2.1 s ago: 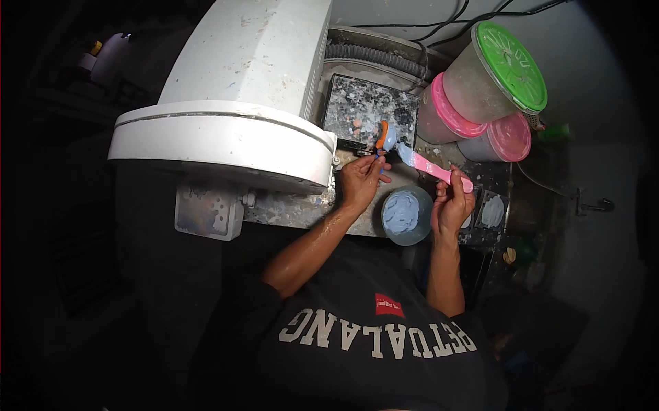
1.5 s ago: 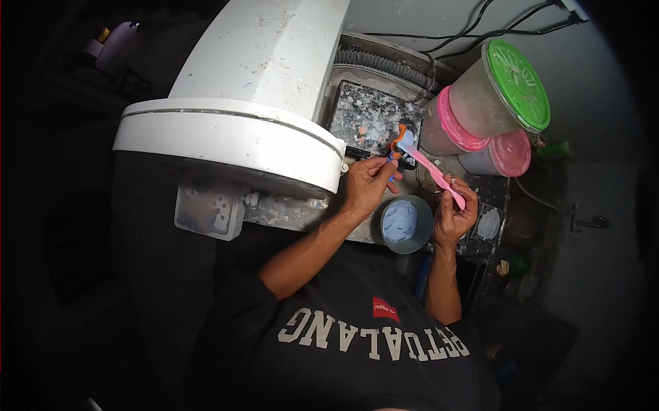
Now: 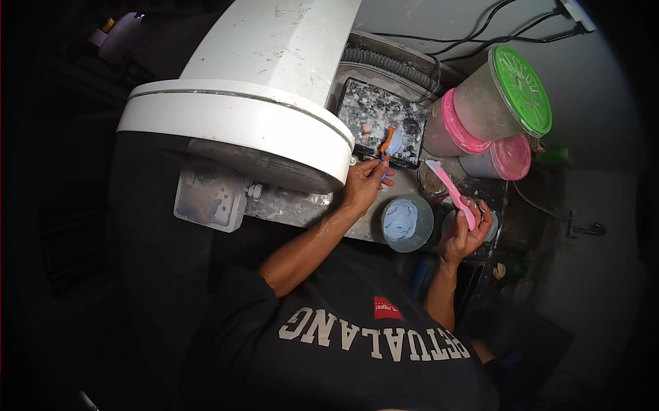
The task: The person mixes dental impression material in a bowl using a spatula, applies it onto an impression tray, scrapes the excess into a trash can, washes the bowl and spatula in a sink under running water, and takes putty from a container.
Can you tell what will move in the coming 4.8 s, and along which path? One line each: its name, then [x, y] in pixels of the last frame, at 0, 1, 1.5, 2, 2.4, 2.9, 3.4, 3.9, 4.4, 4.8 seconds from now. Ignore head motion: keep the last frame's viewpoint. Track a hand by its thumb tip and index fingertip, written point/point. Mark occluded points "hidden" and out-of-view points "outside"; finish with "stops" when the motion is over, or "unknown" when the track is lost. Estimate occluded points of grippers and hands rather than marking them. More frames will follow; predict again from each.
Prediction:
impression tray with blue handle and orange mold: [390, 145] [389, 175] [403, 184] [402, 180] [408, 177] [404, 167] [409, 166] [405, 164] [404, 176] [375, 186]
pink spatula: [451, 191] [439, 224] [447, 224] stops
left hand: [387, 163]/[389, 161] [376, 191]/[381, 197] [389, 202]/[393, 207] [389, 198]/[394, 202] [393, 195]/[398, 199] [393, 188]/[398, 187] [398, 187]/[403, 187] [394, 187]/[398, 184] [388, 198]/[394, 195] [364, 204]/[369, 202]
right hand: [463, 213]/[482, 201] [447, 216]/[474, 199] [424, 221]/[450, 170] [417, 219]/[456, 184] [418, 219]/[460, 188] [403, 207]/[440, 175] [417, 204]/[451, 165] [408, 222]/[455, 188] [391, 192]/[470, 149] [451, 183]/[491, 170]

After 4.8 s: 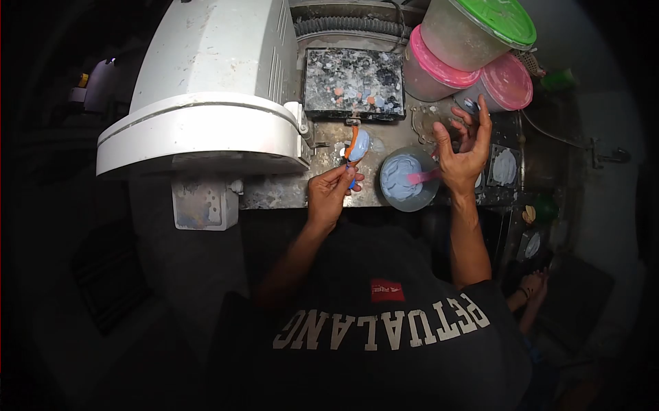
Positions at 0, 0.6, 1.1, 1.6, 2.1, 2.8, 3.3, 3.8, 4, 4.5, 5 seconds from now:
impression tray with blue handle and orange mold: [356, 148] [350, 180] [349, 186] stops
pink spatula: [424, 177] [424, 177] [424, 177] [424, 177] [423, 177] [415, 175] [416, 175] [424, 180] [423, 196] [411, 185] [402, 202]
translucent gray-green mixing bowl: [409, 180] [409, 180] [409, 180] [409, 180] [409, 180] [409, 180] [409, 180] [406, 195] [391, 211] [374, 178] [381, 173]
left hand: [352, 170]/[358, 166] [353, 197]/[354, 201] [349, 201]/[352, 215] [352, 206]/[354, 214] [360, 205]/[365, 214] [351, 215]/[347, 229] [361, 209]/[357, 206] [380, 180]/[388, 173] [368, 179]/[399, 182] [339, 141]/[384, 140] [346, 156]/[383, 137]
right hand: [436, 124]/[479, 98] [452, 141]/[476, 120] [459, 134]/[477, 113] [437, 155]/[440, 136] [429, 168]/[434, 142] [421, 165]/[422, 146] [417, 171]/[418, 154] [428, 177]/[435, 168] [421, 199]/[428, 187] [406, 203]/[415, 187] [407, 205]/[410, 195]

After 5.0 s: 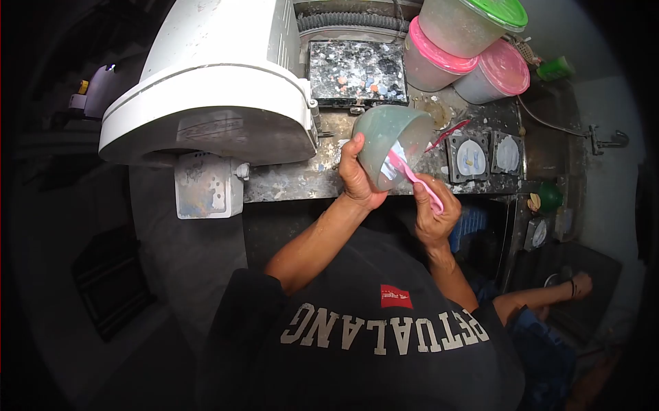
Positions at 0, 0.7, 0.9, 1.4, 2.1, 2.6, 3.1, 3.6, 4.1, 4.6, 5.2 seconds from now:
impression tray with blue handle and orange mold: [359, 173] [359, 173] [359, 173] [359, 173] [359, 173] [359, 173] [359, 173] [359, 174] [365, 170] [377, 163] [369, 169]
pink spatula: [413, 179] [408, 190] [387, 190] [373, 194] [380, 194] [399, 239] [447, 163] [402, 57] stops
translucent gray-green mixing bowl: [391, 144] [303, 220] [298, 227] [289, 228] [299, 225] [368, 225] [420, 153] [371, 49] stops
left hand: [354, 132]/[389, 117] [267, 208]/[296, 193] [263, 213]/[293, 200] [254, 212]/[289, 202] [266, 205]/[300, 198] [339, 188]/[374, 191] [369, 206]/[359, 217] [367, 195]/[375, 204] [368, 196]/[375, 214] [376, 192]/[379, 214] [372, 196]/[377, 215]
right hand: [418, 183]/[419, 173] [425, 196]/[414, 193] [394, 198]/[396, 191] [375, 204]/[380, 196] [383, 207]/[387, 198] [389, 226]/[421, 186] [443, 143]/[442, 121] [382, 47]/[386, 46] [395, 162]/[382, 139] [399, 185]/[377, 140] [384, 191]/[372, 152]

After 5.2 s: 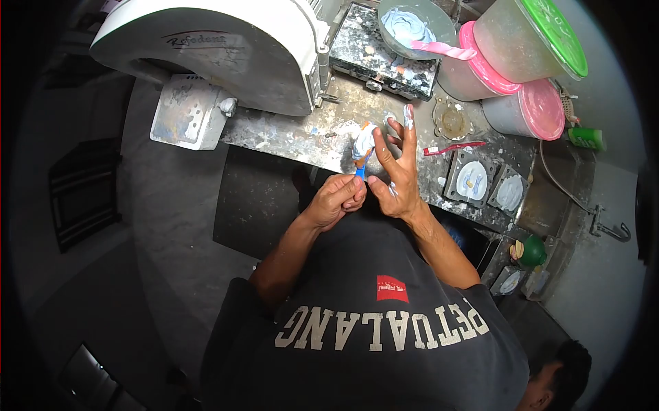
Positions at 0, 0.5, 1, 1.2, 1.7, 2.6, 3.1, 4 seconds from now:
impression tray with blue handle and orange mold: [364, 146] [362, 142] [368, 147] [366, 147] [366, 162] [357, 166] [354, 164] [366, 189]
left hand: [357, 177]/[355, 200] [355, 175]/[353, 196] [360, 179]/[358, 199] [358, 178]/[356, 198] [357, 187]/[351, 207] [355, 190]/[352, 207] [353, 189]/[351, 205] [353, 209]/[343, 223]
right hand: [371, 177]/[373, 130] [379, 197]/[365, 165] [351, 168]/[398, 128] [356, 165]/[402, 118] [417, 163]/[400, 131] [407, 156]/[401, 138] [401, 161]/[395, 144] [409, 179]/[374, 171]

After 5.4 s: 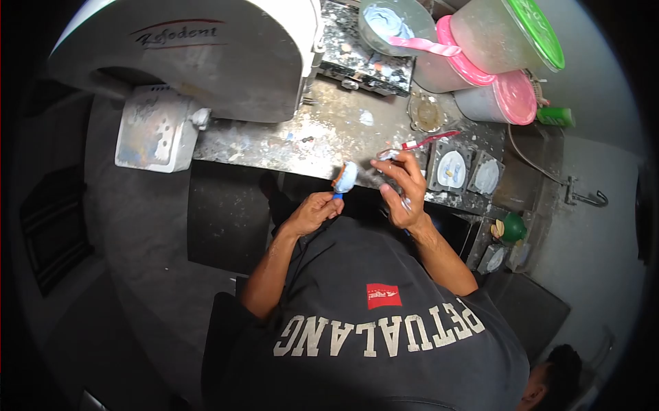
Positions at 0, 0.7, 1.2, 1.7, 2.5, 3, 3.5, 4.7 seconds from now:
impression tray with blue handle and orange mold: [345, 180] [345, 174] [357, 172] [366, 166] stops
left hand: [342, 201]/[337, 214] [343, 195]/[340, 210] [352, 196]/[348, 211] [363, 191]/[361, 208] [366, 188]/[367, 204] [361, 187]/[362, 203] [359, 185]/[363, 199] [319, 187]/[325, 196]
right hand: [385, 186]/[379, 165] [444, 136]/[465, 126] [436, 131]/[451, 124] [379, 176]/[396, 153] [378, 175]/[406, 134] [382, 171]/[414, 130] [393, 165]/[414, 125] [410, 33]/[429, 52]

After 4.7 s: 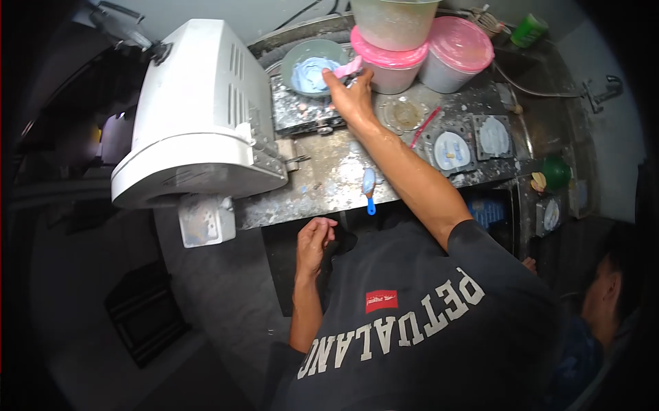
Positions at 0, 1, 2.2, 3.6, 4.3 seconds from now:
pink spatula: [347, 69] [275, 293] outside outside outside
translucent gray-green mixing bowl: [316, 69] [293, 297] outside outside outside
left hand: [325, 219]/[336, 224] [253, 291]/[277, 275] outside outside outside
right hand: [323, 72]/[359, 69] [288, 301]/[250, 277] outside outside outside

